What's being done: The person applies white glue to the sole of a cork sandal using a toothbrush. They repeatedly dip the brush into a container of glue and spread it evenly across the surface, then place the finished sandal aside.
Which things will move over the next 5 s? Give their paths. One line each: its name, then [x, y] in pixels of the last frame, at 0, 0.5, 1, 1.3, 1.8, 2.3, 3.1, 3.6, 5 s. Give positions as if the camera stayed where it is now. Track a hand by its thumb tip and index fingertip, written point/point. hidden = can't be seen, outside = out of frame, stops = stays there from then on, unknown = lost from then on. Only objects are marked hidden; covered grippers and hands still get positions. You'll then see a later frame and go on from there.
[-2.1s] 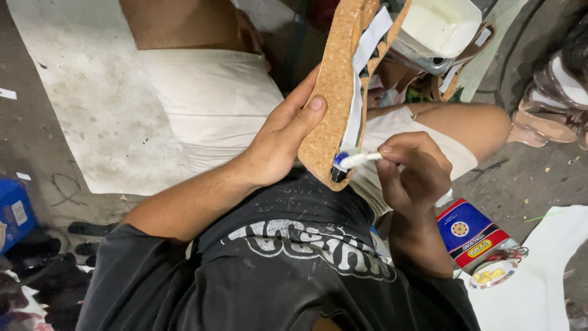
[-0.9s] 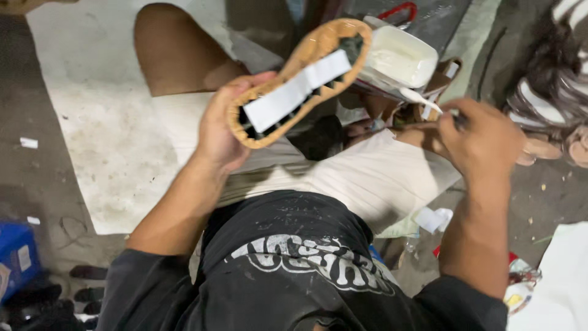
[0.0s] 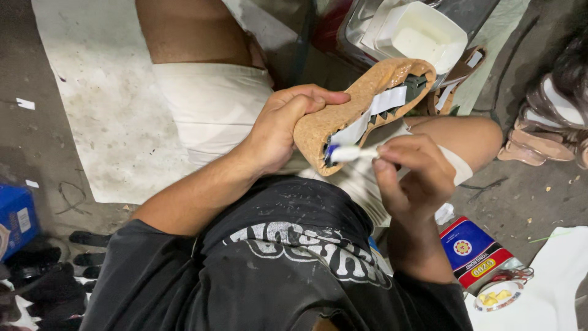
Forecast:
white and blue toothbrush: [372, 153] [375, 161] [463, 186] [485, 146] [428, 98] [434, 94] [476, 58] [474, 70] [384, 139]
cork wedge sandal sole with white strip: [365, 112] [364, 118] [357, 105] [326, 83] [340, 121] [349, 133] [314, 101] [305, 103] [345, 131]
left hand: [317, 102]/[344, 101] [319, 104]/[345, 104] [301, 137]/[343, 90] [277, 100]/[321, 53] [291, 49]/[339, 18] [305, 63]/[347, 36] [280, 52]/[318, 58] [287, 78]/[319, 90] [321, 107]/[330, 62]
right hand: [378, 155]/[385, 150] [384, 156]/[389, 151] [465, 191]/[459, 168] [482, 161]/[492, 153] [429, 107]/[450, 99] [428, 109]/[450, 100] [475, 77]/[486, 65] [465, 69]/[471, 60] [382, 143]/[390, 140]

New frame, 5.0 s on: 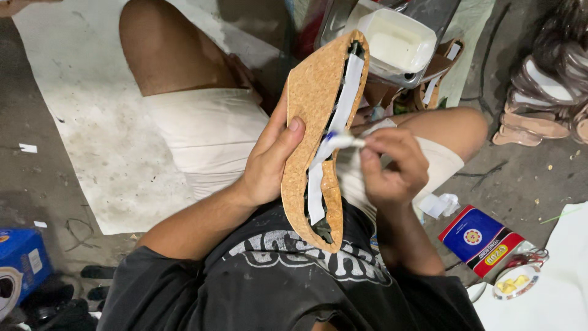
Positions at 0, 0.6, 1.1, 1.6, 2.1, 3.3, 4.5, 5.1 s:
white and blue toothbrush: [363, 143] [336, 162] [358, 146] [376, 131] [345, 157] [358, 180] [337, 143] [340, 181]
cork wedge sandal sole with white strip: [323, 140] [303, 119] [302, 103] [322, 111] [333, 112] [321, 104] [344, 90] [335, 95]
left hand: [296, 119]/[303, 77] [274, 99]/[291, 78] [267, 96]/[312, 101] [286, 114]/[303, 83] [298, 125]/[305, 79] [283, 108]/[298, 81] [283, 105]/[323, 90] [282, 102]/[329, 101]
right hand: [362, 146]/[369, 143] [351, 154]/[352, 148] [426, 58]/[428, 48] [386, 137]/[390, 127] [354, 147]/[358, 141] [364, 162]/[371, 156] [345, 152]/[347, 142] [344, 175]/[345, 171]

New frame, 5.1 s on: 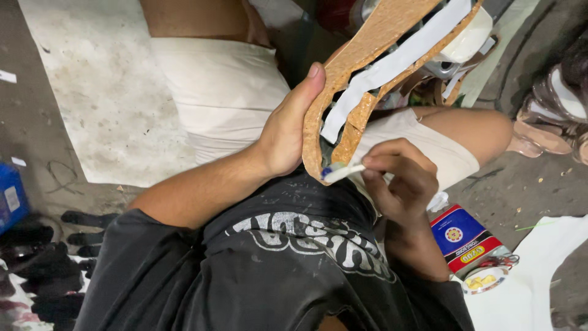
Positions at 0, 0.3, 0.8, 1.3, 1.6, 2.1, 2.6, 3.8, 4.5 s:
white and blue toothbrush: [361, 167] [359, 164] [378, 171] [375, 148] [386, 208] [519, 150] [528, 32] [387, 107] outside
cork wedge sandal sole with white strip: [379, 69] [377, 71] [369, 69] [357, 63] [326, 60] [351, 42] [349, 117] outside hidden
left hand: [317, 68]/[367, 75] [314, 64]/[366, 73] [300, 55]/[360, 72] [273, 71]/[334, 54] [257, 57]/[341, 62] [342, 113]/[342, 48] [277, 206]/[306, 120] outside outside
right hand: [366, 161]/[369, 157] [367, 163]/[370, 158] [385, 161]/[387, 153] [383, 152]/[392, 148] [368, 192]/[372, 177] [398, 164]/[479, 92] [476, 109]/[447, 52] [362, 104]/[369, 110] [549, 111]/[547, 114]

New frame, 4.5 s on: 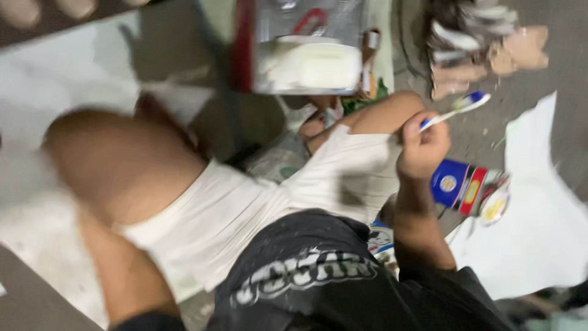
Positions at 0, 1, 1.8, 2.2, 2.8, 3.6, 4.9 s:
white and blue toothbrush: [446, 116] [373, 89] [447, 148] [370, 72] [363, 77] [321, 136] [344, 147]
cork wedge sandal sole with white strip: hidden [364, 79] [290, 201] [253, 165] [240, 165] [300, 187] [264, 166]
left hand: [27, 177]/outside [4, 61]/outside [306, 159]/[322, 187] [225, 143]/[268, 149] [208, 152]/[252, 146] [273, 172]/[281, 139] [224, 156]/[261, 141]
right hand: [413, 118]/[414, 118] [349, 101]/[367, 100] [417, 170]/[432, 144] [376, 84]/[377, 71] [370, 81]/[369, 72] [325, 134]/[328, 125] [344, 139]/[344, 134]

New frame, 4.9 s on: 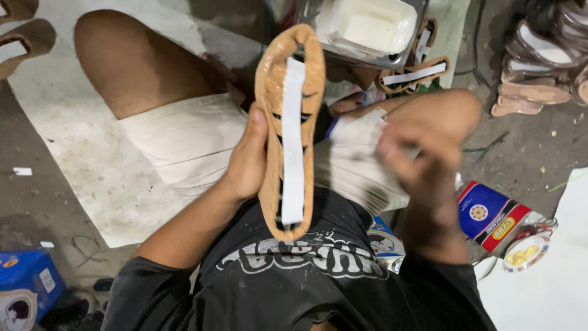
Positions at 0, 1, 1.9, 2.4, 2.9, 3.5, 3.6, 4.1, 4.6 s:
white and blue toothbrush: [372, 136] [351, 119] [351, 135] [348, 165] [344, 164] [342, 160] [344, 179] [407, 38] [360, 145]
cork wedge sandal sole with white strip: [290, 133] [323, 141] [319, 121] [315, 118] [308, 117] [294, 99] [287, 94] [278, 84] [295, 89]
left hand: [254, 110]/[297, 109] [298, 138]/[308, 104] [294, 136]/[302, 93] [290, 135]/[295, 90] [283, 136]/[285, 92] [267, 111]/[283, 82] [260, 105]/[278, 80] [250, 104]/[280, 90] [268, 114]/[272, 76]
right hand: [375, 128]/[376, 123] [362, 122]/[364, 112] [356, 135]/[361, 128] [354, 159]/[357, 152] [350, 163]/[354, 158] [352, 157]/[353, 151] [353, 175]/[353, 168] [410, 35]/[413, 30] [366, 144]/[367, 134]

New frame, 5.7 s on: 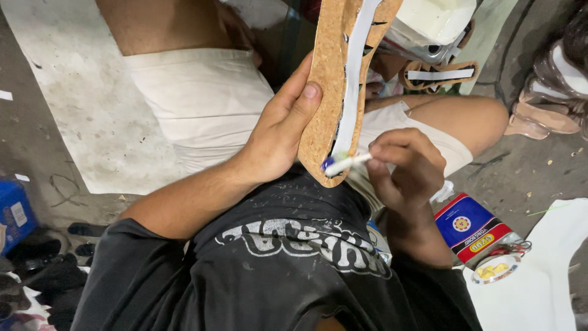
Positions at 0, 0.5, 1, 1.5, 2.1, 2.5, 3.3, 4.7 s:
white and blue toothbrush: [366, 157] [370, 163] [402, 173] [453, 29] [419, 116] [411, 105] [416, 106] [462, 27]
cork wedge sandal sole with white strip: [347, 74] [350, 77] [345, 74] [305, 48] [327, 95] [340, 116] [345, 140] [318, 112]
left hand: [314, 89]/[335, 47] [315, 87]/[330, 53] [309, 89]/[329, 57] [293, 151]/[292, 54] [285, 101]/[309, 26] [313, 136]/[326, 60] [313, 129]/[341, 73] [297, 71]/[325, 75]
right hand: [373, 156]/[382, 151] [374, 159]/[382, 153] [413, 168]/[417, 152] [456, 17]/[465, 7] [429, 124]/[440, 111] [414, 118]/[426, 105] [423, 116]/[438, 105] [463, 24]/[473, 15]

